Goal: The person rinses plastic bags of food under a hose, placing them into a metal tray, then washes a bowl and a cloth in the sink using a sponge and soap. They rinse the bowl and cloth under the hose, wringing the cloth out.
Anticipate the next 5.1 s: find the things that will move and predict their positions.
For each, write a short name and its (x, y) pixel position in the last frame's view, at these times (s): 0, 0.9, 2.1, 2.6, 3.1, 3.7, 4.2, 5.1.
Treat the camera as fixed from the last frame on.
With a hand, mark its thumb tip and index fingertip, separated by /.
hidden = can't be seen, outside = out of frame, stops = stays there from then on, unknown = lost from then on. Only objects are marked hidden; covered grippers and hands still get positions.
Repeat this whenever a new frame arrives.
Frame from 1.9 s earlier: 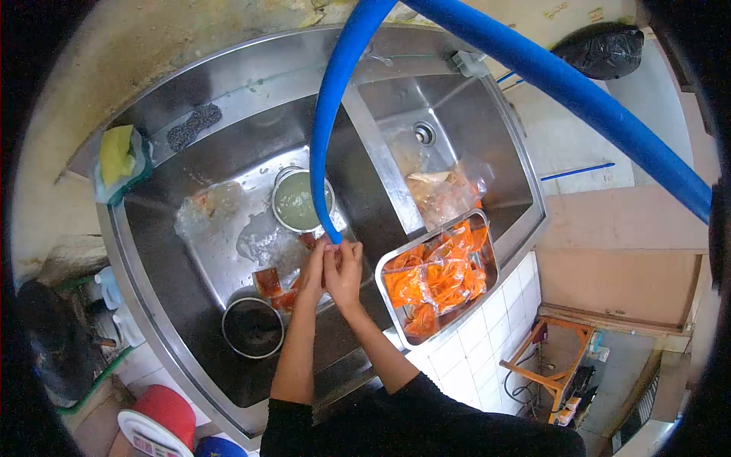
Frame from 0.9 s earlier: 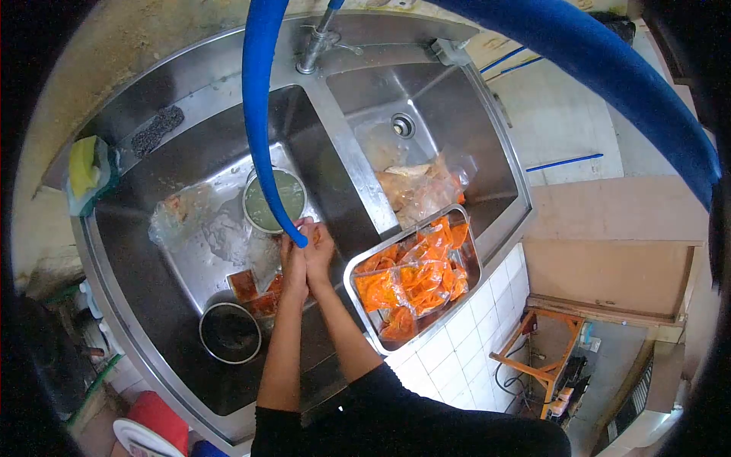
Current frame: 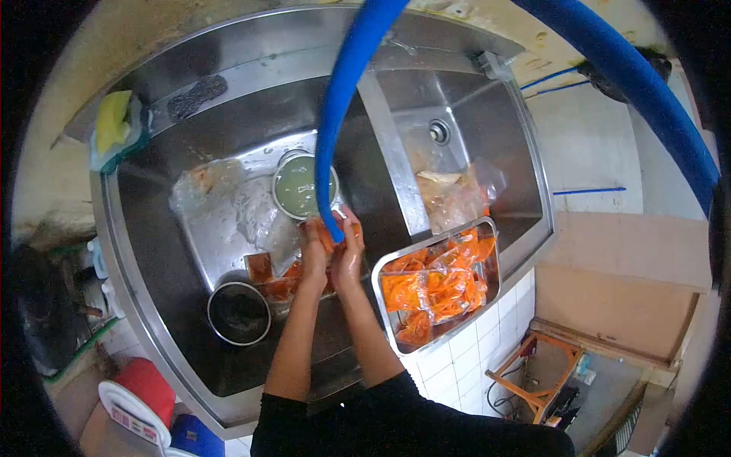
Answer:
bunch of orange food packets: (331, 238) (322, 240) (310, 257) (294, 246) (331, 252) (336, 239) (346, 236) (329, 238)
bunch of orange food packets: (273, 278) (273, 278) (290, 277) (284, 278) stops
small orange food packet: (303, 230) (303, 230) (303, 230) (286, 231) (326, 251) hidden hidden hidden
left hand: (308, 219)/(326, 221) (299, 250)/(287, 252) (288, 278)/(283, 262) (293, 283)/(280, 260) (282, 258)/(285, 236) (328, 223)/(339, 222) (325, 219)/(338, 224) (310, 231)/(332, 229)
right hand: (351, 221)/(345, 209) (315, 239)/(321, 233) (303, 272)/(312, 249) (295, 245)/(302, 228) (337, 238)/(335, 237) (336, 233)/(337, 226) (355, 221)/(340, 232) (319, 234)/(322, 231)

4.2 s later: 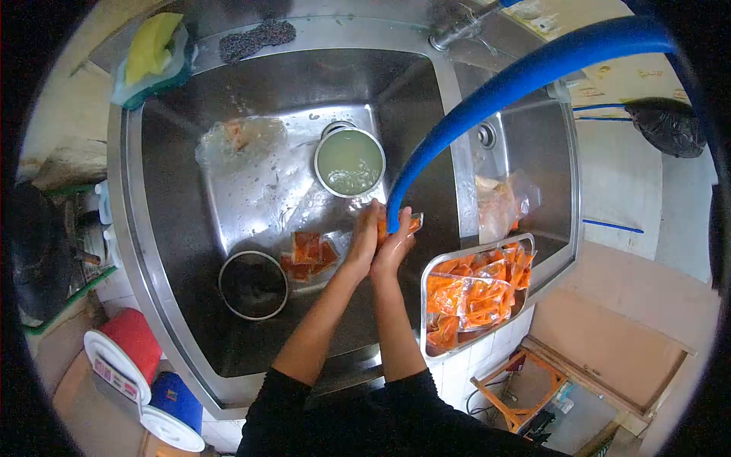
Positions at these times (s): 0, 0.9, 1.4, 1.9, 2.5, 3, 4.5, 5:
bunch of orange food packets: (394, 225) (375, 223) (373, 224) (377, 230) (373, 221) (380, 220) (365, 240) (473, 286)
left hand: (377, 203)/(386, 210) (355, 212)/(378, 214) (363, 214)/(369, 220) (366, 207)/(374, 227) (361, 212)/(375, 210) (379, 220)/(372, 218) (332, 250)/(316, 236) (317, 274)/(313, 233)
right hand: (408, 211)/(389, 220) (368, 218)/(371, 215) (370, 227)/(375, 218) (383, 214)/(378, 222) (363, 229)/(373, 208) (413, 205)/(385, 210) (361, 244)/(357, 229) (458, 314)/(466, 300)

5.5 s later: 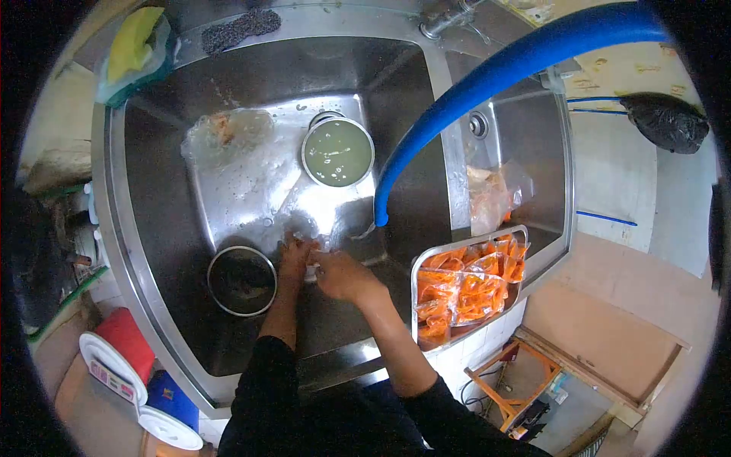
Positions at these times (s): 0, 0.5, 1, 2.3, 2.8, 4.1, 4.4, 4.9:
bunch of orange food packets: (304, 248) (368, 210) (378, 216) (373, 223) (367, 226) (376, 227) (367, 226) (359, 232)
left hand: (311, 252)/(306, 237) (349, 198)/(367, 200) (358, 200)/(367, 216) (355, 209)/(357, 206) (369, 213)/(364, 199) (377, 219)/(374, 204) (360, 207)/(363, 202) (335, 194)/(354, 204)
right hand: (310, 273)/(310, 257) (352, 206)/(362, 196) (398, 204)/(389, 208) (382, 209)/(385, 205) (379, 212)/(383, 195) (384, 211)/(378, 208) (380, 211)/(374, 207) (361, 227)/(362, 205)

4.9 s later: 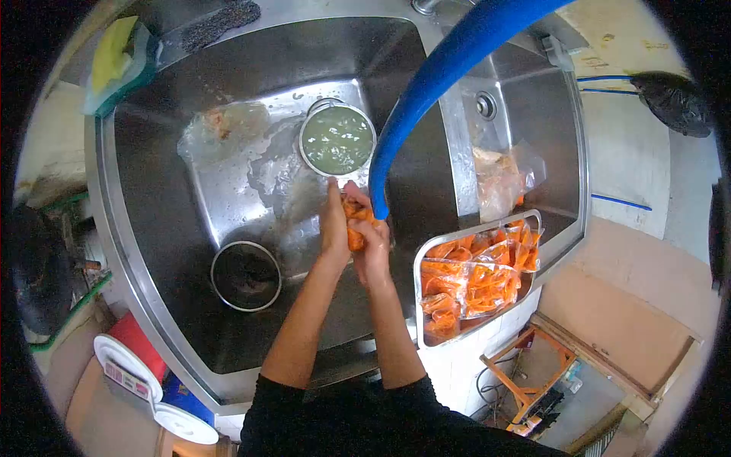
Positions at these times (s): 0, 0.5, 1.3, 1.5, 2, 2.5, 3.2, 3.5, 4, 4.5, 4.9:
round metal bowl with dark interior: (246, 275) (246, 275) (246, 275) (246, 275) (246, 275) (246, 275) (246, 275) (246, 275) (254, 276) (346, 249) (393, 242)
dark wet cloth: (248, 276) (248, 276) (248, 276) (248, 276) (248, 276) (248, 276) (248, 276) (248, 276) (257, 275) (344, 243) (367, 230)
bunch of orange food packets: (356, 223) (372, 212) (368, 212) (389, 212) (366, 231) (363, 216) (358, 221) (364, 224) (318, 259) (441, 356) (546, 297)
left hand: (331, 183)/(353, 193) (377, 214)/(364, 199) (356, 190)/(362, 199) (380, 209)/(378, 198) (366, 222)/(372, 179) (376, 207)/(364, 187) (325, 201)/(329, 195) (252, 230)/(251, 225) (233, 267)/(218, 251) (308, 249)/(308, 231) (328, 253)/(325, 240)
right hand: (359, 217)/(360, 194) (391, 190)/(378, 200) (365, 201)/(369, 204) (395, 196)/(382, 201) (378, 205)/(376, 190) (385, 187)/(376, 192) (376, 189)/(363, 197) (401, 184)/(376, 186) (305, 242)/(315, 243) (430, 339)/(433, 322) (533, 302)/(557, 277)

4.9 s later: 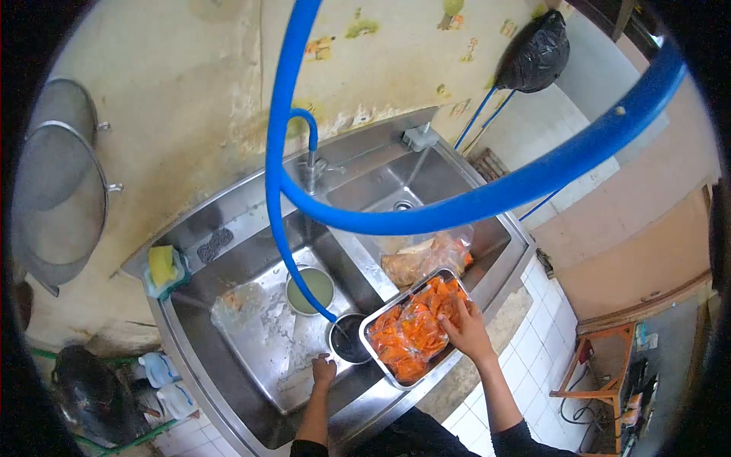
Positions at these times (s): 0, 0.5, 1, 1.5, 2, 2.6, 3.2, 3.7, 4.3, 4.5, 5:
small orange food packet: hidden hidden hidden hidden (430, 295) (430, 300) (328, 350) (341, 328) (340, 322) stops
left hand: (331, 362)/(327, 355) (341, 324)/(344, 314) (319, 342)/(325, 338) (338, 368)/(335, 362) (370, 367)/(370, 361) (341, 351)/(346, 347) (323, 343)/(320, 341) (343, 315)/(343, 316) (336, 309)/(338, 312) (338, 312)/(341, 318) (341, 326)/(338, 311)
right hand: (443, 320)/(455, 296) (364, 349)/(368, 345) (324, 340)/(331, 334) (314, 366)/(309, 353) (441, 301)/(436, 287) (439, 305)/(434, 294) (339, 368)/(331, 351) (371, 379)/(361, 372) (373, 381)/(364, 376) (382, 377)/(374, 372) (418, 376)/(410, 369)

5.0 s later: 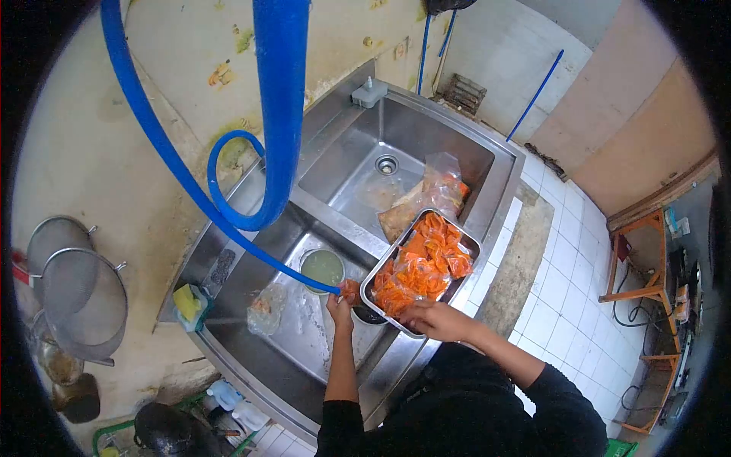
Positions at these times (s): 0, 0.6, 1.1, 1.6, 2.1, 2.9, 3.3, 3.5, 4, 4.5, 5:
metal tray of orange food packets: (420, 272) (420, 272) (417, 274) (420, 273) (353, 387) (329, 441) stops
round metal bowl with dark interior: (368, 304) (368, 304) (368, 304) (368, 304) (368, 304) (368, 304) (368, 304) (377, 299) (356, 312) (343, 316) (380, 294)
dark wet cloth: hidden hidden hidden hidden hidden (340, 337) (377, 297) (381, 298) (361, 306) (355, 309) (376, 300)
left hand: (350, 295)/(342, 283) (329, 338)/(328, 334) (382, 312)/(361, 302) (394, 324)/(367, 320) (356, 437)/(329, 439) outside outside outside (354, 415)/(348, 413) (357, 349)/(351, 344) (360, 351)/(354, 344)
right hand: (414, 324)/(405, 320) (460, 282)/(451, 277) (468, 256)/(462, 249) (455, 230)/(451, 230) (355, 340)/(356, 340) (317, 381)/(317, 383) (387, 296)/(388, 291) (380, 296)/(381, 291) (369, 295)/(368, 289) (359, 300)/(359, 295) (375, 304)/(374, 294)

